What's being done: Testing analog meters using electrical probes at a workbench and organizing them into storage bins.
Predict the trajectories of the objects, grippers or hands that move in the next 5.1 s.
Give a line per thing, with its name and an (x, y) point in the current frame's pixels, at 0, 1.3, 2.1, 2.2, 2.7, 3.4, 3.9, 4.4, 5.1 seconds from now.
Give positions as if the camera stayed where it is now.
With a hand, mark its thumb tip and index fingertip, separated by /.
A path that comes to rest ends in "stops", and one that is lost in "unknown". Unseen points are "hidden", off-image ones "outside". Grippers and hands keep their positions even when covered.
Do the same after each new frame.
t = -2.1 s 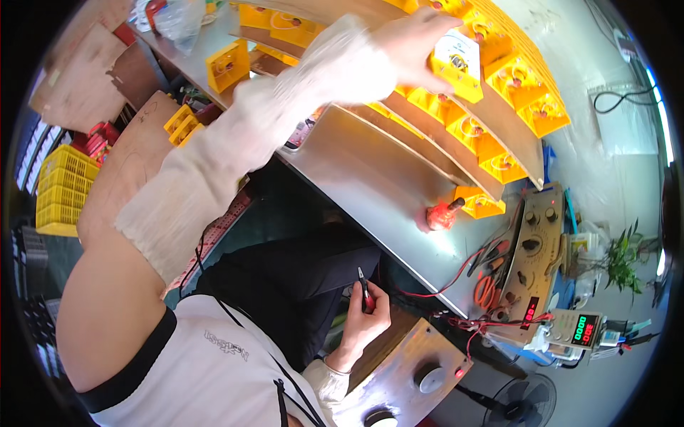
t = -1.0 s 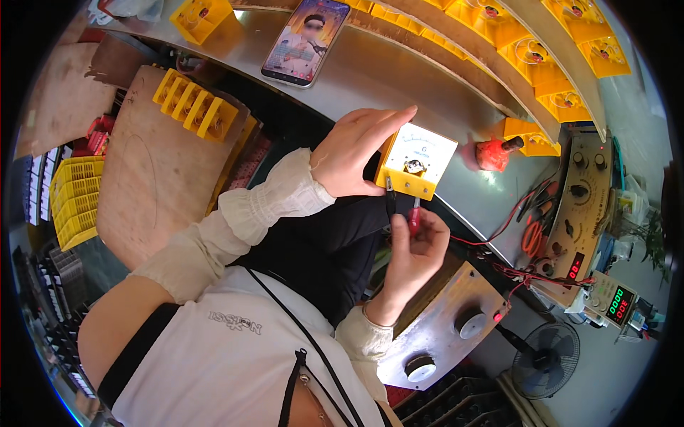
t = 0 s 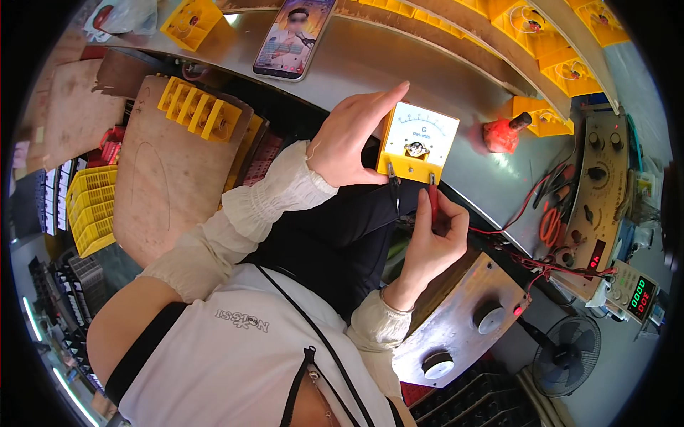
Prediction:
yellow analog meter: (418, 144) (160, 92) hidden hidden hidden (160, 91) stops
yellow analog meter: hidden hidden hidden hidden outside (417, 139) stops
red test probe: (433, 197) hidden hidden (433, 236) (452, 238) (405, 201) (436, 207) (432, 194) (439, 192)
black test probe: (393, 185) hidden hidden hidden (450, 225) (397, 177) (392, 183) (392, 183) (399, 186)
left hand: (387, 174)/(405, 86) (154, 95)/(164, 92) unknown
right hand: (425, 192)/(436, 198) (399, 198)/(405, 196) (415, 210)/(420, 211) (426, 222)/(429, 224) (445, 222)/(450, 223) (384, 181)/(399, 186) (426, 205)/(437, 210) (423, 188)/(433, 191) (431, 185)/(440, 189)

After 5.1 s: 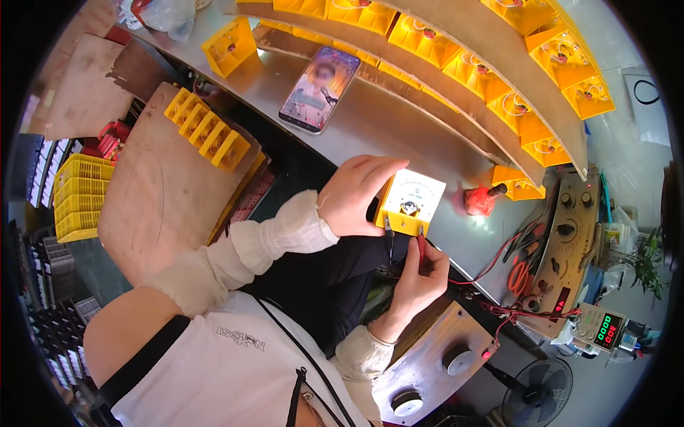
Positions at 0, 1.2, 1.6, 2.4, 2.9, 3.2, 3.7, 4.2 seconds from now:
red test probe: (421, 246) (447, 286) (502, 257) (507, 234) (509, 219) (527, 230) (519, 229) (492, 240)
black bottle cap with red brush: (497, 191) (497, 191) (497, 191) (506, 195) (505, 200) (518, 205) (510, 203) (484, 224)
left hand: (382, 225)/(406, 161) (381, 233)/(408, 182) (380, 228)/(417, 214) stops
right hand: (415, 239)/(422, 244) (433, 279)/(441, 283) (504, 227)/(499, 221) (492, 186)/(500, 190) (497, 191)/(508, 193) (509, 199)/(526, 199) (501, 201)/(521, 199) (485, 224)/(490, 217)

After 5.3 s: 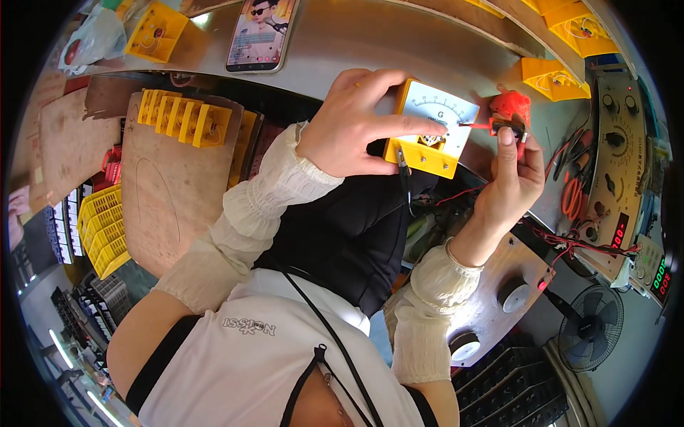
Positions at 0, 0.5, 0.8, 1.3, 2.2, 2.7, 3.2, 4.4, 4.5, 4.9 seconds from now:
yellow analog meter: (432, 128) (431, 129) (432, 129) (435, 129) (431, 131) (106, 121) (150, 98) (136, 112) stops
red test probe: (520, 151) (522, 150) (529, 151) (578, 172) (411, 203) (453, 234) (447, 233) hidden hidden (440, 233)
black test probe: (404, 174) (404, 174) (405, 174) (406, 174) (406, 174) (450, 215) (444, 214) stops
black bottle cap with red brush: (506, 127) (508, 127) (516, 129) (567, 126) (534, 101) stops
left hand: (391, 160)/(439, 135) (389, 158)/(437, 133) (387, 158)/(437, 134) (397, 162)/(425, 64) (394, 159)/(423, 76) (126, 134)/(103, 132) (140, 105)/(140, 118) (249, 23)/outside outside unknown
right hand: (505, 131)/(515, 122) (505, 130)/(515, 122) (518, 130)/(522, 124) (557, 122)/(579, 126) (389, 181)/(413, 178) (442, 210)/(451, 217) (434, 213)/(445, 218) (435, 212)/(451, 214) (431, 215)/(445, 216) (431, 215)/(445, 213)

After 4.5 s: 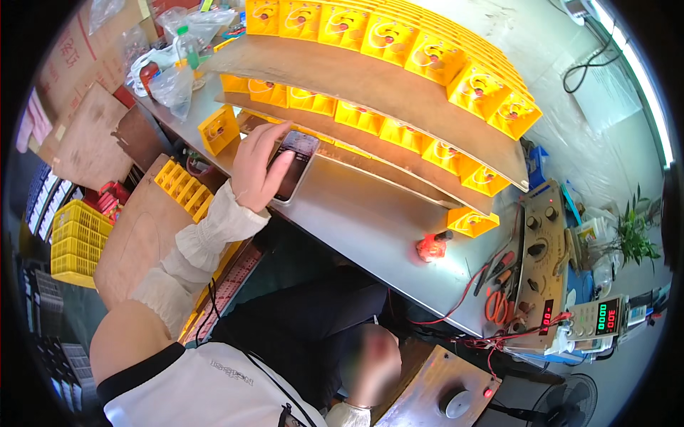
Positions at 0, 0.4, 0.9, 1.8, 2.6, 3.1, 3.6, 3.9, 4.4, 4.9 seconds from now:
yellow analog meter: (478, 91) (488, 78) (459, 102) (365, 257) (366, 255) (366, 256) (364, 257) (391, 331) (386, 311) (380, 289)
yellow analog meter: (514, 114) (514, 114) (512, 145) (508, 136) stops
red test probe: hidden (379, 343) (388, 369) (370, 326) (385, 305) (378, 296) (375, 296) hidden hidden hidden
black test probe: (382, 325) (379, 327) (388, 357) (367, 306) (346, 284) (345, 285) (343, 286) hidden hidden hidden
left hand: (295, 154)/(296, 131) (510, 108)/(511, 82) (499, 153)/(496, 147) (350, 284)/(358, 218) (345, 280)/(356, 209) (345, 281)/(358, 212) (342, 281)/(359, 216) (361, 346)/(393, 325) (371, 338)/(392, 327) (355, 306)/(383, 274)
right hand: (372, 330)/(383, 330) (372, 329)/(384, 328) (381, 355)/(391, 356) (356, 308)/(367, 312) (378, 304)/(384, 307) (370, 292)/(380, 294) (366, 293)/(384, 290) (354, 344)/(409, 341) (437, 410)/(457, 424) (354, 300)/(407, 298)

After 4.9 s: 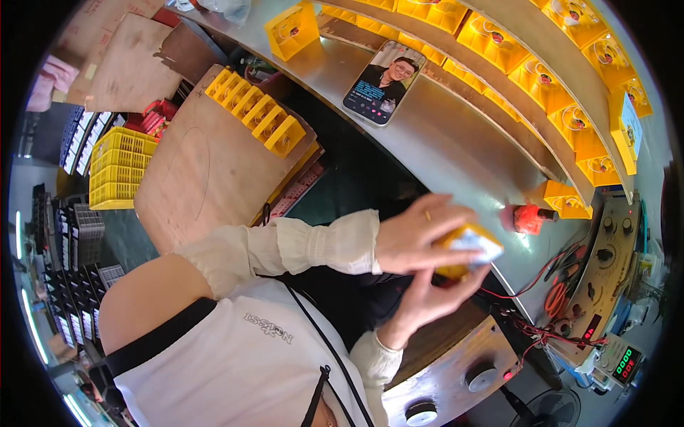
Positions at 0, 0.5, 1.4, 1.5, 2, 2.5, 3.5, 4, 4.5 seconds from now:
yellow analog meter: (467, 251) (461, 220) (455, 212) (455, 212) (442, 217) (455, 210) (211, 77) stops
yellow analog meter: (626, 130) (626, 130) (626, 130) (626, 130) (626, 130) (626, 130) (626, 130) (626, 130) (545, 236)
red test probe: hidden (459, 262) (456, 257) (455, 257) (443, 264) (461, 318) (434, 301) (433, 296) (440, 313)
black test probe: hidden (426, 247) (424, 242) (423, 242) (408, 250) (418, 264) (432, 285) (434, 274) (440, 298)
left hand: (436, 263)/(484, 242) (431, 232)/(471, 175) (431, 236)/(469, 172) (431, 236)/(469, 173) (417, 239)/(455, 181) (437, 243)/(451, 175) (217, 90)/(205, 92) (601, 126)/(636, 82) (510, 249)/(578, 197)
right hand: (436, 255)/(488, 266) (448, 265)/(461, 266) (445, 262)/(458, 261) (445, 261)/(456, 261) (433, 268)/(447, 265) (450, 311)/(459, 307) (429, 286)/(437, 284) (427, 276)/(441, 277) (434, 297)/(443, 298)

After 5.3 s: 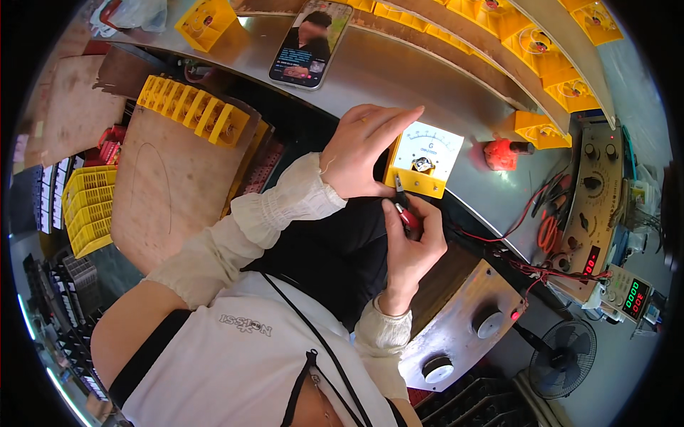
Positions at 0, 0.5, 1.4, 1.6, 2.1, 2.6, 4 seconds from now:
yellow analog meter: (424, 159) (424, 158) (420, 155) (423, 164) (189, 79) (150, 83) (109, 96)
red test probe: (408, 218) (434, 206) (431, 207) (434, 216) (389, 224) (434, 258) (411, 228)
black test probe: (401, 196) (400, 198) (398, 195) (397, 204) (377, 207) (429, 243) (407, 215)
left hand: (394, 186)/(421, 111) (395, 186)/(421, 111) (389, 183)/(416, 108) (389, 187)/(418, 112) (208, 104)/(151, 100) (142, 94)/(142, 97) outside
right hand: (389, 205)/(409, 205) (430, 206)/(437, 212) (423, 204)/(434, 206) (431, 215)/(439, 217) (372, 209)/(382, 205) (426, 242)/(433, 243) (405, 223)/(416, 219)

